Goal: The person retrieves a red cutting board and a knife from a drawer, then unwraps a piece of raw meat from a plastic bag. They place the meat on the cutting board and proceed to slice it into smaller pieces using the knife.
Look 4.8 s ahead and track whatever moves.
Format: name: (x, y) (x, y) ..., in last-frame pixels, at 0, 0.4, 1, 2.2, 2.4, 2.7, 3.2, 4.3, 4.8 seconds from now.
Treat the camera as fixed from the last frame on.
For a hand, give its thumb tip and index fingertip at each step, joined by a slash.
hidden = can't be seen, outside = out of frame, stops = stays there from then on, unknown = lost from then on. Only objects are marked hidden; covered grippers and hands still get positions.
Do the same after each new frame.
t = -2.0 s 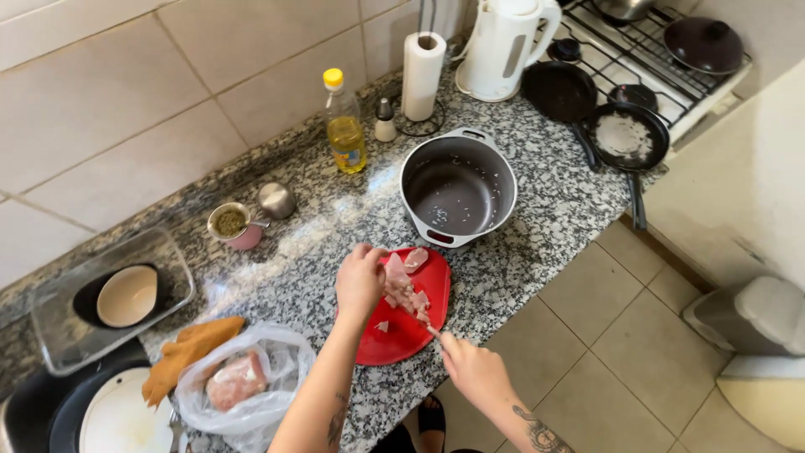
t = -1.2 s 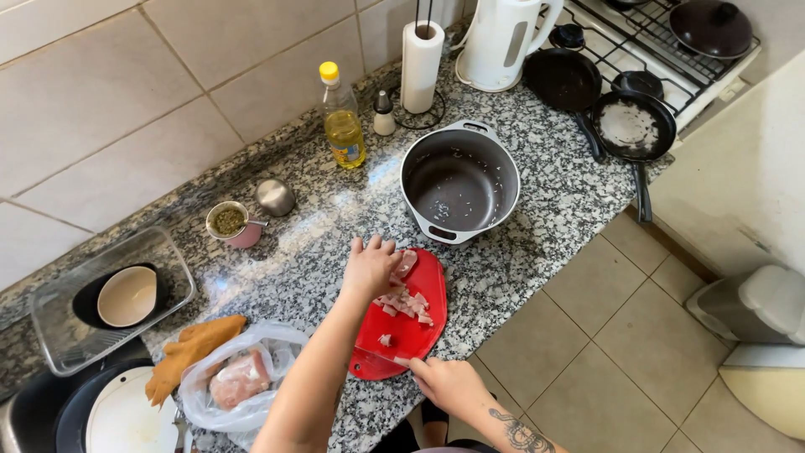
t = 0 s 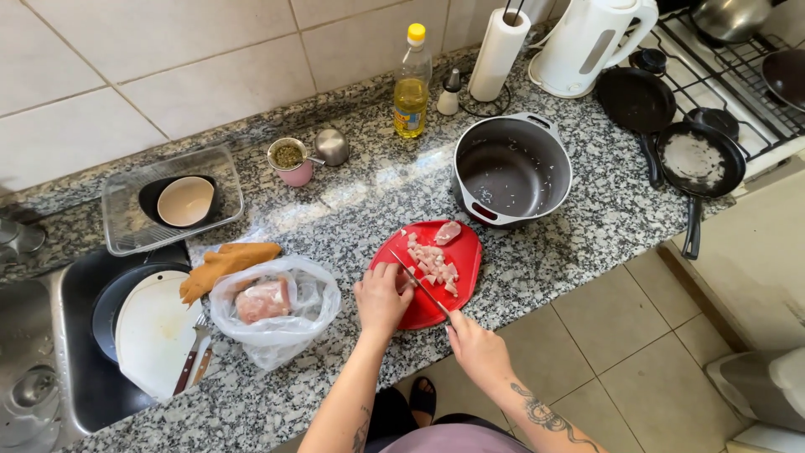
large kitchen knife with black handle: (428, 291) (412, 275) (421, 275) (423, 286) (431, 279) (416, 286) stops
right hand: (449, 330)/(455, 318) (422, 295)/(424, 288) (434, 309)/(441, 296) (446, 325)/(448, 312) (443, 316)/(450, 300) (426, 321)/(436, 310) (422, 316)/(430, 307) (430, 312)/(435, 301) (421, 315)/(430, 297)

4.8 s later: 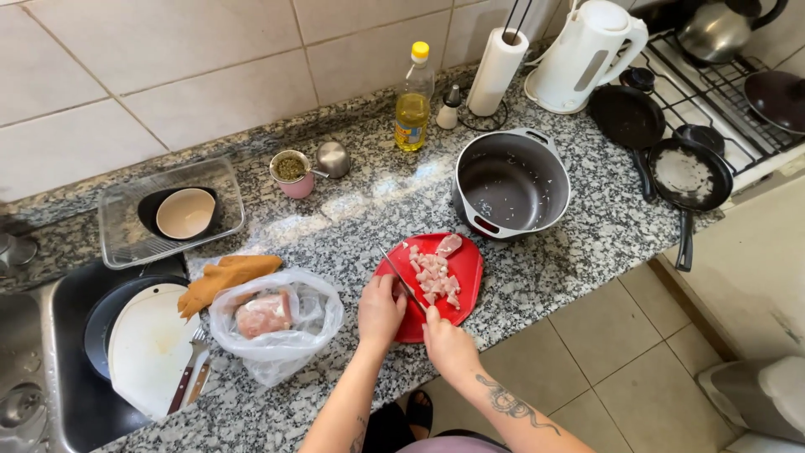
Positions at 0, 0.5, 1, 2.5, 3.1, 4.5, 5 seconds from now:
large kitchen knife with black handle: (414, 296) (416, 299) (408, 298) (423, 319) (420, 321) (426, 303) (415, 285)
small oval slice of raw meat: (449, 245) (449, 245) (449, 245) (456, 237) (398, 228) (408, 294) (406, 294)
left hand: (401, 293)/(396, 282) (401, 294)/(396, 285) (396, 296)/(391, 288) (444, 244)/(442, 233) (401, 239)/(396, 243) (407, 300)/(398, 286) (408, 298)/(400, 289)
right hand: (424, 327)/(432, 309) (434, 327)/(434, 305) (424, 330)/(430, 313) (438, 346)/(441, 337) (440, 353)/(440, 340) (444, 339)/(450, 329) (431, 316)/(429, 300)

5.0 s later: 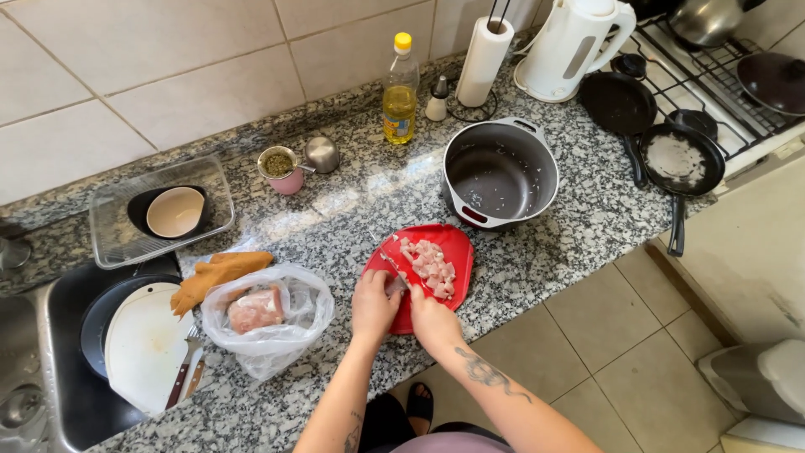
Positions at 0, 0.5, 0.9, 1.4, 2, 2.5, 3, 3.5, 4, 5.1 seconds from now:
large kitchen knife with black handle: (405, 278) (409, 286) (407, 287) (408, 289) (428, 270) (417, 277) (411, 281) (405, 284) (398, 275) (462, 273)
small oval slice of raw meat: (395, 287) (393, 282) (392, 285) (392, 285) (390, 285) (402, 276) (396, 278) (390, 279) (389, 277) (410, 270)
left hand: (397, 291)/(390, 282) (397, 289)/(390, 275) (395, 289)/(389, 274) (396, 291)/(389, 276) (397, 292)/(388, 280) (400, 285)/(395, 274) (398, 282)/(393, 275) (393, 284)/(389, 277) (392, 278)/(388, 272) (407, 272)/(413, 265)
right hand: (421, 309)/(419, 293) (424, 318)/(430, 304) (423, 319)/(429, 311) (424, 322)/(430, 311) (442, 308)/(449, 295) (431, 315)/(437, 302) (428, 309)/(431, 300) (419, 315)/(427, 303) (413, 308)/(419, 298) (473, 301)/(480, 278)

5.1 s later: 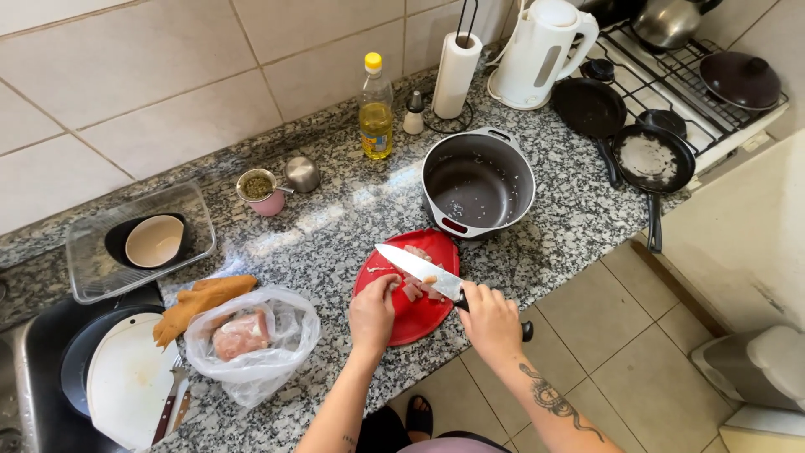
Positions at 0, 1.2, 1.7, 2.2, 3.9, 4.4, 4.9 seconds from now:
large kitchen knife with black handle: (447, 284) (441, 321) (462, 328) (480, 324) hidden (331, 300) (331, 300)
black frying pan with white residue: (652, 159) (652, 159) (652, 159) (652, 159) (718, 103) (704, 101) (668, 109)
left hand: (392, 286)/(397, 279) (391, 285)/(397, 281) (399, 304)/(407, 285) (391, 322)/(386, 317) unknown
right hand: (460, 312)/(465, 288) (469, 352)/(466, 342) (479, 356)/(479, 341) (495, 364)/(492, 343) (681, 172)/(684, 185) (675, 152)/(684, 174) (559, 169)/(564, 177)

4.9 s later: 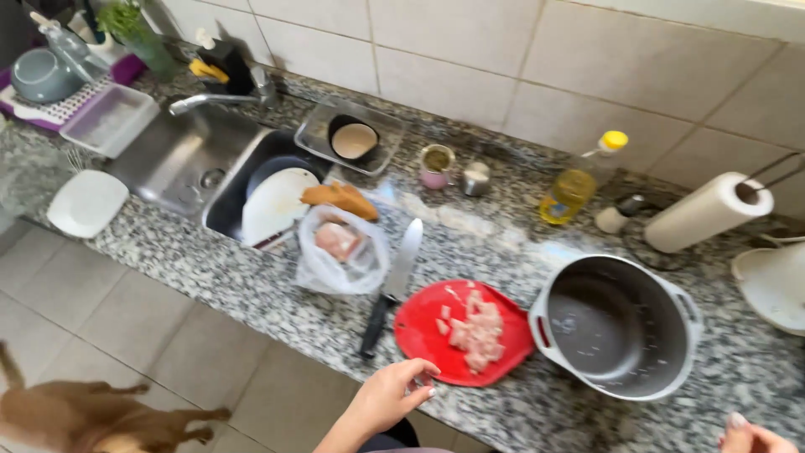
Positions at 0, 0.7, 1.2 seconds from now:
black frying pan with white residue: outside (679, 345) hidden
left hand: (428, 392)/(434, 377) (247, 324)/(258, 315) (177, 234)/(185, 226)
right hand: (710, 399)/(709, 412) (496, 250)/(499, 256) (232, 124)/(243, 109)

